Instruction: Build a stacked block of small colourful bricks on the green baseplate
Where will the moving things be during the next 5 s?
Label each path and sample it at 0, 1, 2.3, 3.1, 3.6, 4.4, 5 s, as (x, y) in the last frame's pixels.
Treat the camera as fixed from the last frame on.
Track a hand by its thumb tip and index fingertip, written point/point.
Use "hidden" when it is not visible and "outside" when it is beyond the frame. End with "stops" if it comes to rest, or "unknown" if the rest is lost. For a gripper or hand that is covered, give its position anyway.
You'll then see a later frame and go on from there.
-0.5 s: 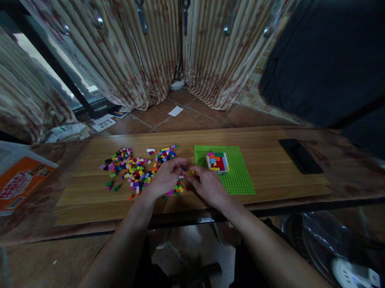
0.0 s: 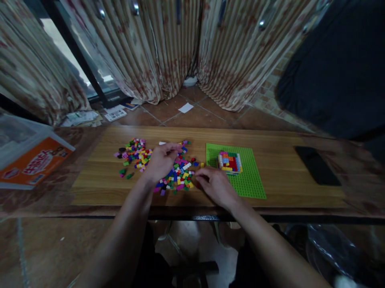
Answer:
small pink brick: hidden (201, 164) (225, 162) stops
left hand: (177, 153)/(184, 150) (203, 164)/(201, 162) (215, 169)/(220, 165) (222, 173)/(224, 164) (222, 174)/(223, 165) stops
right hand: (198, 177)/(193, 179) (203, 167)/(199, 168) (228, 163)/(224, 165) (228, 163)/(227, 164) (227, 161)/(228, 163) (226, 163)/(226, 163) (231, 170)/(226, 169)

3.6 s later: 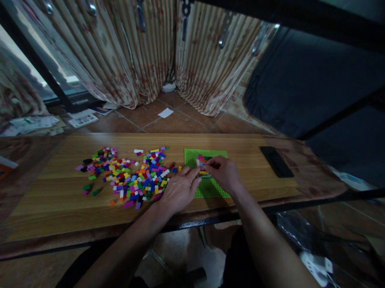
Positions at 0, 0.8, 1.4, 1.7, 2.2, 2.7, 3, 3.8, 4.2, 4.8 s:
white brick: hidden hidden hidden hidden (166, 172) (167, 171) (168, 171) (191, 168) (186, 168) (155, 162)
left hand: (199, 179)/(201, 169) (200, 180)/(201, 169) (200, 181)/(201, 168) (191, 178)/(195, 167) (163, 168)/(169, 165) (165, 173)/(168, 172) (165, 172)/(167, 172) (187, 169)/(190, 168) (181, 169)/(185, 168) (152, 163)/(156, 164)
right hand: (204, 165)/(205, 168) (204, 167)/(204, 168) (207, 174)/(204, 173) (207, 174)/(202, 174) (196, 174)/(189, 171) (183, 184)/(180, 185) (182, 184)/(178, 187) (177, 191)/(172, 186) (180, 190)/(176, 195) (174, 200)/(168, 191)

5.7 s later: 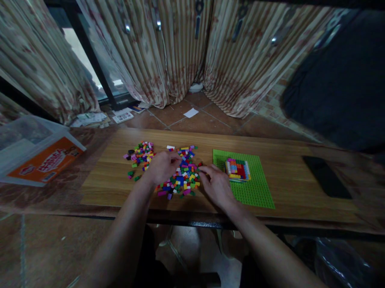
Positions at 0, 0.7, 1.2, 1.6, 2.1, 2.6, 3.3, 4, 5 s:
small magenta brick: hidden hidden (189, 166) (189, 165) (201, 159) (234, 168) stops
left hand: (179, 162)/(182, 166) (190, 168)/(192, 167) (189, 166)/(190, 167) (188, 166)/(189, 169) (203, 161)/(204, 161) (233, 172)/(236, 173) (233, 171)/(238, 175) (230, 170)/(231, 165) (185, 150)/(183, 149)
right hand: (201, 173)/(196, 172) (202, 176)/(197, 175) (202, 176)/(198, 177) (202, 176)/(197, 180) (220, 164)/(213, 163) (253, 153)/(246, 151) (245, 157)/(239, 156) (233, 169)/(239, 158) (246, 156)/(246, 152)

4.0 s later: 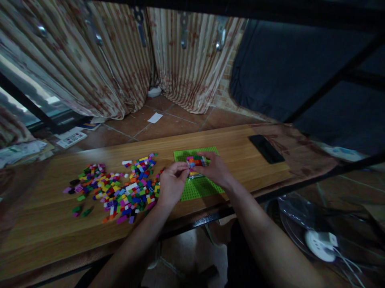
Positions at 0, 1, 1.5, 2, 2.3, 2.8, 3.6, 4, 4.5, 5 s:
small blue brick: hidden hidden hidden hidden hidden hidden (144, 177) (154, 171) (175, 169) (187, 166)
left hand: (189, 170)/(190, 165) (137, 165)/(137, 163) (134, 182)/(141, 182) (133, 182)/(141, 184) (132, 180)/(139, 183) (134, 180)/(141, 185) (140, 177)/(146, 177) (154, 174)/(155, 170) (176, 169)/(176, 165) (189, 165)/(187, 163)
right hand: (192, 168)/(197, 155) (198, 153)/(200, 149) (160, 189)/(154, 184) (150, 191)/(143, 188) (153, 189)/(146, 186) (149, 188)/(147, 184) (150, 183)/(145, 183) (153, 174)/(154, 170) (188, 149)/(190, 148) (197, 146)/(197, 146)

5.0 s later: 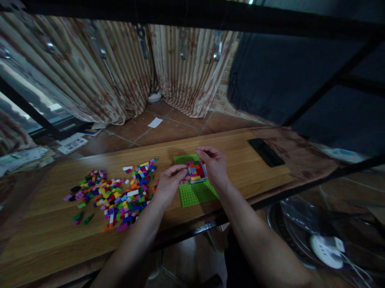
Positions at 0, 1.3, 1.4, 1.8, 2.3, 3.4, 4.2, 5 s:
left hand: (190, 170)/(188, 168) (192, 172)/(192, 168) (193, 172)/(192, 168) (192, 172)/(191, 170) (186, 171)/(185, 172) (141, 186)/(150, 180) (150, 181)/(152, 177) (175, 179)/(173, 177)
right hand: (197, 151)/(198, 150) (195, 155)/(195, 157) stops

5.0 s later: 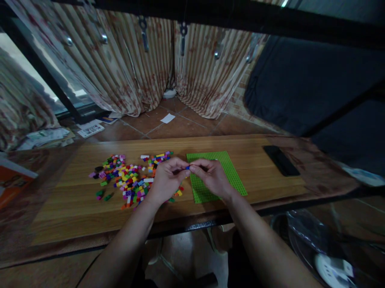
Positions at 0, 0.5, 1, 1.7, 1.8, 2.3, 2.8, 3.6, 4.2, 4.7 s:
small blue brick: (188, 167) (207, 157) (203, 165) (203, 168) stops
left hand: (192, 171)/(190, 169) (169, 172)/(172, 167) (165, 168)/(169, 162) (202, 181)/(203, 167) (202, 181)/(203, 166) (202, 182)/(203, 164) stops
right hand: (190, 167)/(187, 168) (207, 157)/(204, 157) (205, 165)/(199, 163) (205, 166)/(197, 166) (206, 166)/(197, 165) (206, 160)/(205, 158) (204, 161)/(204, 158) (204, 163)/(202, 163) stops

